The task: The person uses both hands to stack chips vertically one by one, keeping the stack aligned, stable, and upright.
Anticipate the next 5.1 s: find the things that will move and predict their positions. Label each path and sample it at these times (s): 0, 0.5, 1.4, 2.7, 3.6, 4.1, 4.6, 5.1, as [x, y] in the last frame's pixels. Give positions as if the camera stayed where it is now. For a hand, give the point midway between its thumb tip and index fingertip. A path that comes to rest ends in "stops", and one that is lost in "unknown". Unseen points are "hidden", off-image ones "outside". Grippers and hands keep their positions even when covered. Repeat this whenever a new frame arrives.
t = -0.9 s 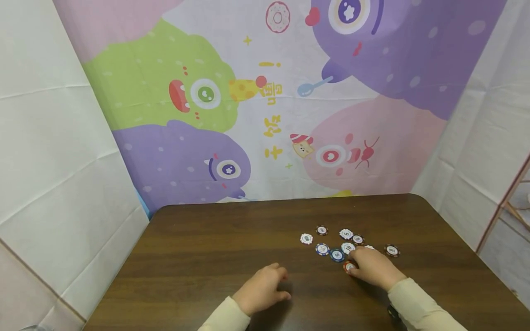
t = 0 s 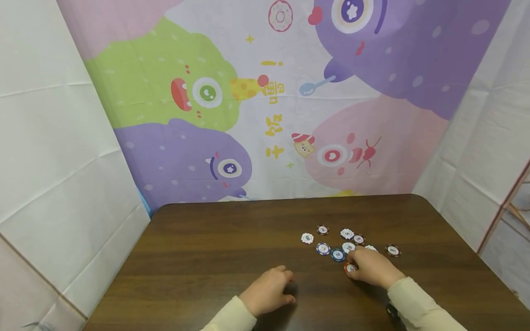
red poker chip: [351, 268] [341, 273] [314, 292] [307, 298] [308, 299] [308, 300] [305, 300] [303, 301]
left hand: [290, 285] [293, 286] [293, 289] [296, 290] [302, 294] [303, 295] [301, 295] [298, 296]
right hand: [343, 264] [334, 268] [308, 286] [302, 294] [310, 269] [321, 253] [331, 249] [333, 253]

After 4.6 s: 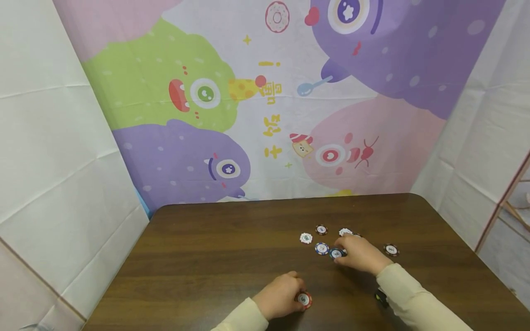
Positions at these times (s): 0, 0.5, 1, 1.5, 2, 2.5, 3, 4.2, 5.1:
teal blue poker chip: [336, 254] [337, 254] [337, 254] [336, 255] [336, 256] [329, 260] [320, 270] [306, 297] [303, 300]
right hand: [330, 249] [332, 253] [333, 255] [332, 253] [333, 252] [325, 256] [316, 266] [305, 292] [300, 296]

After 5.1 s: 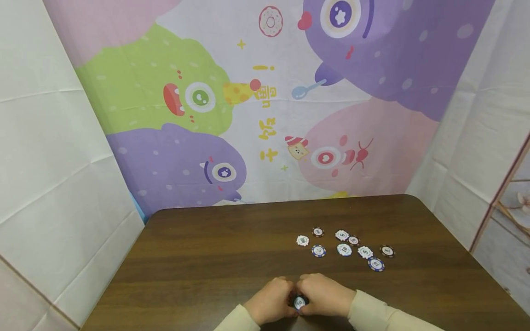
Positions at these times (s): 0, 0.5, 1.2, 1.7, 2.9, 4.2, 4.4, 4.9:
blue and white poker chip: [319, 251] [319, 251] [319, 251] [319, 251] [316, 250] [317, 252] [318, 256] [316, 265]
right hand: [296, 299] [295, 299] [302, 272] [307, 247] [310, 249] [318, 250] [318, 253] [311, 260]

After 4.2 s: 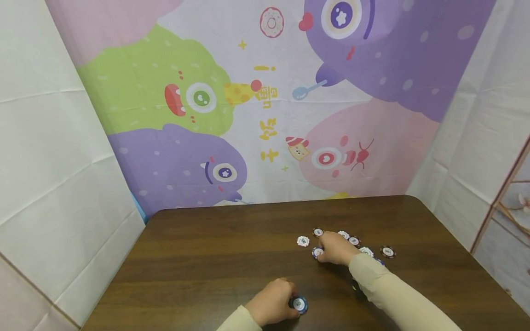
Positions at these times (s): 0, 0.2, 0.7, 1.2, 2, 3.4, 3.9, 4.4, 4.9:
blue and white poker chip: [318, 253] [319, 257] [316, 265] [313, 283] [307, 301] [299, 302] stops
right hand: [318, 251] [319, 253] [312, 260] [309, 278] [305, 296] [297, 299] [297, 298] [296, 273] [296, 245]

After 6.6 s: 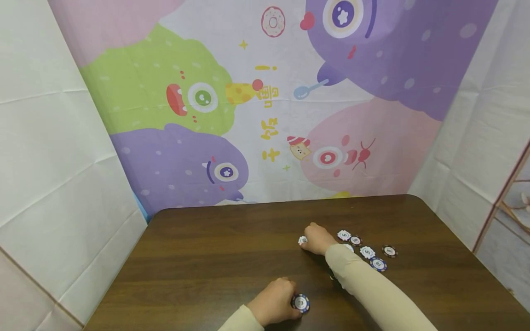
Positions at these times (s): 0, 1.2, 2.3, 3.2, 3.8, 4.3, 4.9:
white poker chip: [303, 241] [309, 255] [305, 299] [302, 300] stops
right hand: [301, 240] [304, 253] [300, 296] [297, 297] [297, 297] [307, 277] [341, 252]

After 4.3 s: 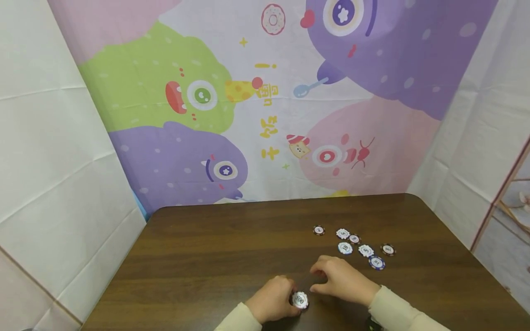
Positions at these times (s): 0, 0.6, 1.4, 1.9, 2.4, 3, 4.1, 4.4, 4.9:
purple poker chip: [377, 263] [376, 262] [375, 262] [375, 261] [374, 261] [371, 256] [324, 267] [312, 275] [305, 291]
right hand: [306, 275] [340, 250] [367, 255] [368, 258] [368, 259] [364, 253] [318, 263] [307, 271] [301, 286]

